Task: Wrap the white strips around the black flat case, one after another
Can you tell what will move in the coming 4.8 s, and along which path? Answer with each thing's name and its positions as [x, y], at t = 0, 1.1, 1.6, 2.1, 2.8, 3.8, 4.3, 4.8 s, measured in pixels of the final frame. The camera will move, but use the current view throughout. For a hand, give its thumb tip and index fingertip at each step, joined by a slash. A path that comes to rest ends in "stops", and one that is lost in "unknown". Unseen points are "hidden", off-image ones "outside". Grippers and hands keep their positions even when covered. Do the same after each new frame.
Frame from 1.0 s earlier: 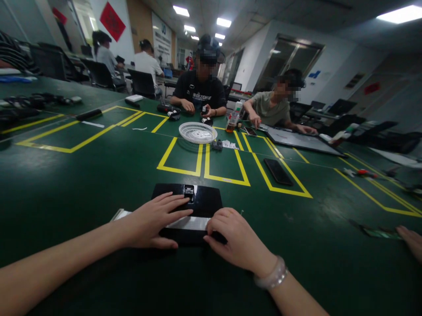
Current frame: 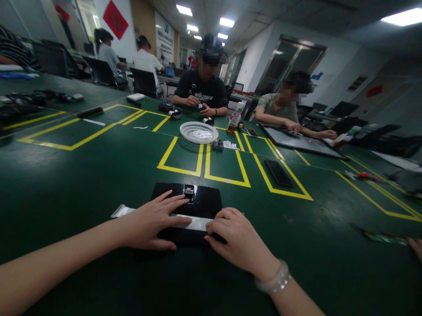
black flat case: [185, 212] [133, 153] [36, 155] [40, 160] [40, 160] [43, 158] [51, 158] [166, 188]
white ribbon strip: [177, 221] [128, 164] [44, 161] [55, 161] [170, 228] [172, 214] [177, 206] [212, 164]
left hand: [171, 248]/[194, 221] [143, 172]/[145, 158] [78, 161]/[50, 155] [82, 158]/[73, 151] [167, 229]/[185, 231] [85, 164]/[54, 153] [87, 167]/[55, 157] [159, 210]/[169, 188]
right hand: [209, 237]/[209, 236] [210, 236]/[208, 234] [209, 237]/[208, 236] [210, 237]/[208, 236] [208, 237]/[201, 223] [210, 236]/[204, 229] [220, 223]/[212, 217] [251, 202]/[244, 181]

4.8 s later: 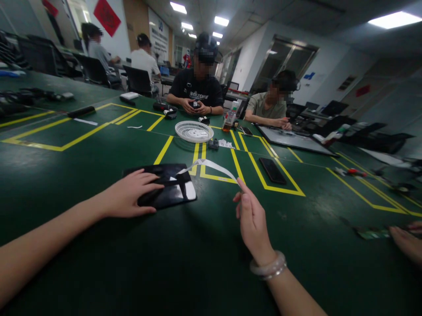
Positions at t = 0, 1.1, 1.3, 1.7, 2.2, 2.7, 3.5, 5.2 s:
black flat case: [160, 187] [184, 221] [184, 221] [185, 221] [156, 179] [68, 158] [46, 160] [50, 159]
white ribbon strip: [206, 162] [163, 226] [162, 227] [163, 228] [138, 189] [63, 169] hidden [161, 219]
left hand: [154, 210]/[164, 187] [171, 245]/[181, 236] [171, 248]/[181, 236] [170, 257]/[193, 216] [155, 202]/[161, 177] [104, 159]/[82, 149] unknown
right hand: [244, 199]/[237, 178] [202, 253]/[199, 242] [199, 257]/[193, 242] [204, 234]/[199, 225] [213, 219]/[208, 217] [208, 228]/[213, 232] [207, 228]/[213, 233] [201, 241]/[195, 224]

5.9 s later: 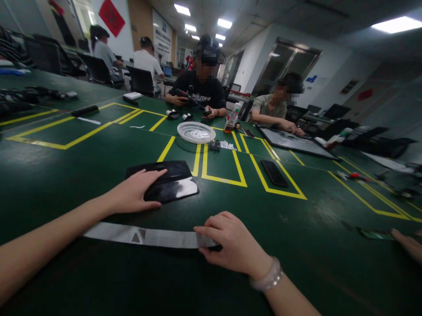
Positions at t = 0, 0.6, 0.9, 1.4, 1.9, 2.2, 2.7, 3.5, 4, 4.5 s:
black flat case: [160, 183] [180, 210] [180, 210] [179, 211] [179, 210] [162, 187] [85, 155] [50, 154] stops
white ribbon strip: [150, 237] [164, 225] [163, 221] [162, 220] [161, 218] [143, 195] [79, 165] [65, 166] [162, 203] [165, 216]
left hand: [160, 201]/[165, 170] [167, 232]/[185, 222] [167, 220]/[184, 220] [172, 237]/[187, 208] [169, 239]/[185, 205] [161, 207]/[166, 181] [108, 160]/[92, 150] [90, 159]/[81, 152] [158, 206]/[170, 198] [159, 204]/[169, 187]
right hand: [203, 249]/[194, 231] [208, 232]/[200, 221] [210, 225]/[200, 219] [200, 236]/[194, 220] [205, 230]/[197, 224] [206, 232]/[199, 229] [205, 233]/[199, 232] [205, 234]/[198, 232] [205, 233]/[195, 214] [205, 237]/[197, 220]

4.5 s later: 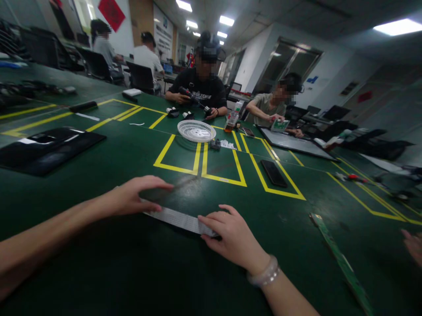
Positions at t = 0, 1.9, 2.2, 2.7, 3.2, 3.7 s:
black flat case: [49, 149] [66, 147] [145, 164] [187, 201] [185, 205] [185, 205]
white ribbon strip: [165, 214] [153, 219] [148, 224] [154, 231] [169, 209] [167, 211]
left hand: [159, 202]/[169, 186] [85, 153]/[59, 150] [142, 177]/[134, 156] [168, 218]/[179, 190] [168, 236]/[188, 219] [171, 237]/[191, 211]
right hand: [205, 236]/[196, 219] [200, 243]/[191, 230] [199, 244]/[190, 232] [204, 240]/[194, 230] [210, 224]/[203, 216] [205, 229]/[199, 218]

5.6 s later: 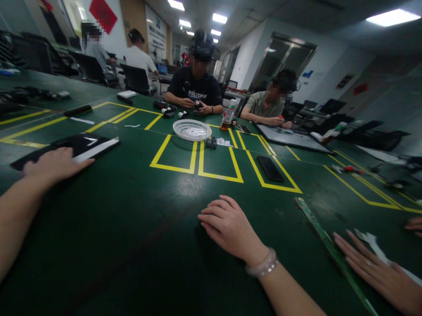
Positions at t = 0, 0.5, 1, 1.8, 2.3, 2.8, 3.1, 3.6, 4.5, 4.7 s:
black flat case: [67, 153] [50, 155] [30, 159] [30, 159] [92, 167] [137, 173] [159, 176] [181, 199] stops
white ribbon strip: [71, 162] [58, 163] [45, 164] [165, 218] [164, 218] [162, 219] [157, 228] [155, 231] [169, 209] [169, 209]
right hand: [205, 223]/[198, 221] [204, 225]/[197, 221] [204, 226]/[197, 222] [201, 232]/[193, 216] [201, 233]/[192, 213] [199, 233]/[190, 215] [198, 238]/[189, 225] [197, 240]/[190, 229] [201, 224]/[194, 214] [201, 224]/[194, 214]

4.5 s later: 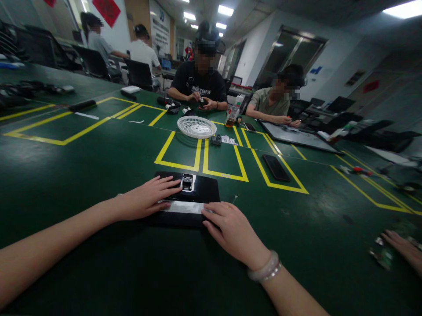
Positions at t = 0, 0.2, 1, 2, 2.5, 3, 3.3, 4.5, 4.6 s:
black flat case: [185, 199] [185, 199] [175, 185] [108, 169] [40, 153] [40, 153] [40, 153] hidden hidden
white ribbon strip: [175, 207] [175, 207] [163, 190] hidden hidden [106, 157] [174, 208] [166, 215] [162, 218]
left hand: [169, 205]/[183, 190] [172, 209]/[187, 191] [168, 206]/[178, 181] unknown

